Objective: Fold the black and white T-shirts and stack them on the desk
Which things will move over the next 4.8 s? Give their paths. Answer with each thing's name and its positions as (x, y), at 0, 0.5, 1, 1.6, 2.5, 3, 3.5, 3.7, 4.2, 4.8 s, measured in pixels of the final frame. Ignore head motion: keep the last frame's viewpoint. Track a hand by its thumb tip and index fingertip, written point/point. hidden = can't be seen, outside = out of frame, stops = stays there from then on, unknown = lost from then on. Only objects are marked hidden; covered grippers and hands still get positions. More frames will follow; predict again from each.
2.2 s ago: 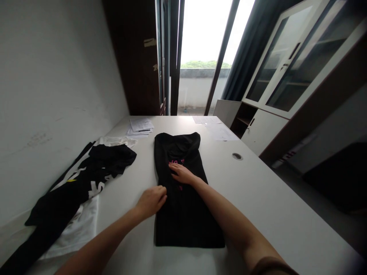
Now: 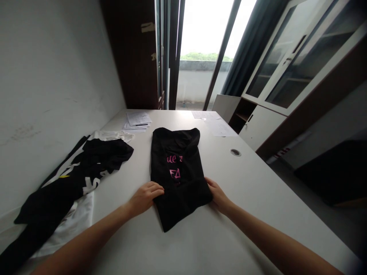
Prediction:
black T-shirt with pink lettering: (178, 173) (177, 173) (177, 176) (176, 155) (176, 156) (176, 156) (177, 155) (176, 155) (189, 154) (228, 157)
left hand: (152, 199)/(167, 196) (154, 201)/(172, 194) (152, 186)/(153, 194) (162, 135)/(159, 135) (170, 147)/(165, 141) (162, 148)/(157, 143) (158, 153)/(154, 146) (157, 153)/(154, 146) stops
right hand: (199, 183)/(198, 184) (202, 203)/(193, 193) (208, 187)/(215, 194) (194, 137)/(196, 136) (182, 145)/(185, 141) (190, 146)/(193, 143) (192, 148)/(192, 143) (193, 146)/(196, 142) (206, 146)/(206, 142) (245, 150)/(248, 146)

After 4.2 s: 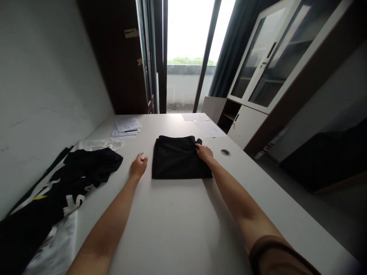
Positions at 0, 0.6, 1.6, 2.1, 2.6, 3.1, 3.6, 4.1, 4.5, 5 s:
black T-shirt with pink lettering: (180, 158) (218, 157) (226, 158) stops
black T-shirt with white and yellow print: (53, 199) (53, 199) (44, 204) (60, 201) (130, 182) (142, 178) (153, 189) (156, 183) (153, 183) (152, 181)
left hand: (145, 157)/(143, 153) (147, 159)/(145, 155) (119, 165)/(115, 157) (127, 158)/(127, 159) (174, 166)/(175, 164) (166, 183)/(162, 181) (174, 179)/(174, 179) (156, 152)/(156, 152) (125, 153)/(125, 150) (148, 196)/(142, 198)
right hand: (196, 148)/(195, 145) (232, 149)/(235, 145) (200, 168)/(197, 162) (182, 172)/(180, 168) (176, 152)/(174, 155) (191, 149)/(188, 148) (188, 148)/(187, 147) (187, 152)/(187, 146) (193, 150)/(194, 144) (168, 165)/(171, 156)

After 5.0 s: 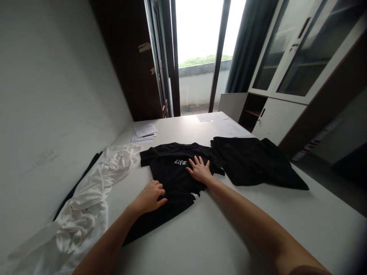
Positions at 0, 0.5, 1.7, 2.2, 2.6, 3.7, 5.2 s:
black T-shirt with white and yellow print: (171, 183) (178, 190) (172, 194) (171, 195) (172, 194) (181, 191) (181, 195)
left hand: (168, 198)/(163, 200) (195, 233)/(203, 238) unknown
right hand: (186, 168)/(189, 159) (188, 167)/(190, 159) (191, 167)/(191, 160) (189, 165)/(191, 157) (189, 158)/(192, 150) (185, 154)/(184, 149) (217, 145)/(219, 146)

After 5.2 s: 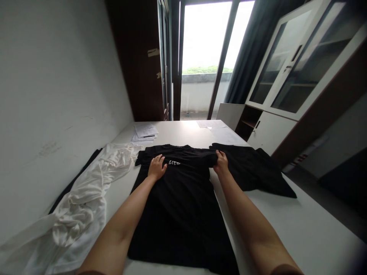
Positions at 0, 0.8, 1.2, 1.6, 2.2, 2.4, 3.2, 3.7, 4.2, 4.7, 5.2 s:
black T-shirt with white and yellow print: (179, 196) (174, 194) (171, 194) (170, 194) (169, 196) (169, 196) (163, 194) (162, 194) (162, 194) (161, 193) (160, 192)
left hand: (166, 163)/(166, 156) (193, 168)/(191, 161) unknown
right hand: (216, 149)/(218, 151) (202, 152)/(204, 146) (177, 160)/(176, 152) (187, 161)/(184, 161) (180, 157)/(181, 149) (178, 156)/(179, 151) (180, 153)/(182, 148) (181, 153)/(183, 148) stops

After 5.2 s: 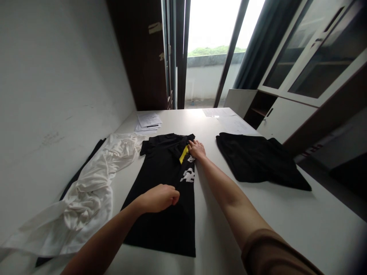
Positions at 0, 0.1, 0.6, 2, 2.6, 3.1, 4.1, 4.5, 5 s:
black T-shirt with white and yellow print: (165, 183) (165, 182) (165, 183) (165, 182) (171, 183) (168, 183) (173, 185) (180, 183) (179, 182)
left hand: (170, 202)/(173, 207) (170, 204)/(172, 207) (179, 195)/(185, 188) unknown
right hand: (188, 145)/(189, 141) (189, 145)/(190, 140) (178, 153)/(180, 148) (174, 152)/(175, 146) (180, 148)/(178, 148) (177, 148)/(176, 146) (171, 160)/(169, 160) (176, 154)/(174, 155) (181, 149)/(184, 144)

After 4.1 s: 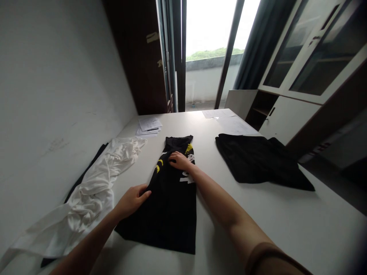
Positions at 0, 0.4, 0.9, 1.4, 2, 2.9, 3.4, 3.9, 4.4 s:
black T-shirt with white and yellow print: (171, 187) (178, 185) (179, 184) (179, 183) (186, 185) (185, 181) (184, 179) (184, 183) (183, 186)
left hand: (151, 191)/(145, 197) (180, 231)/(180, 225) (177, 185)/(177, 181) (182, 189)/(182, 176) (194, 198)/(189, 179) (192, 196)/(188, 177) (188, 189)/(185, 173) (171, 188)/(179, 179) (166, 218)/(177, 214)
right hand: (171, 163)/(168, 162) (175, 156)/(173, 158) (180, 151)/(183, 146) (188, 148)/(186, 147) (185, 144)/(184, 143) (172, 137)/(170, 137) (181, 136)/(179, 135) (203, 166)/(199, 160) (201, 223)/(193, 220)

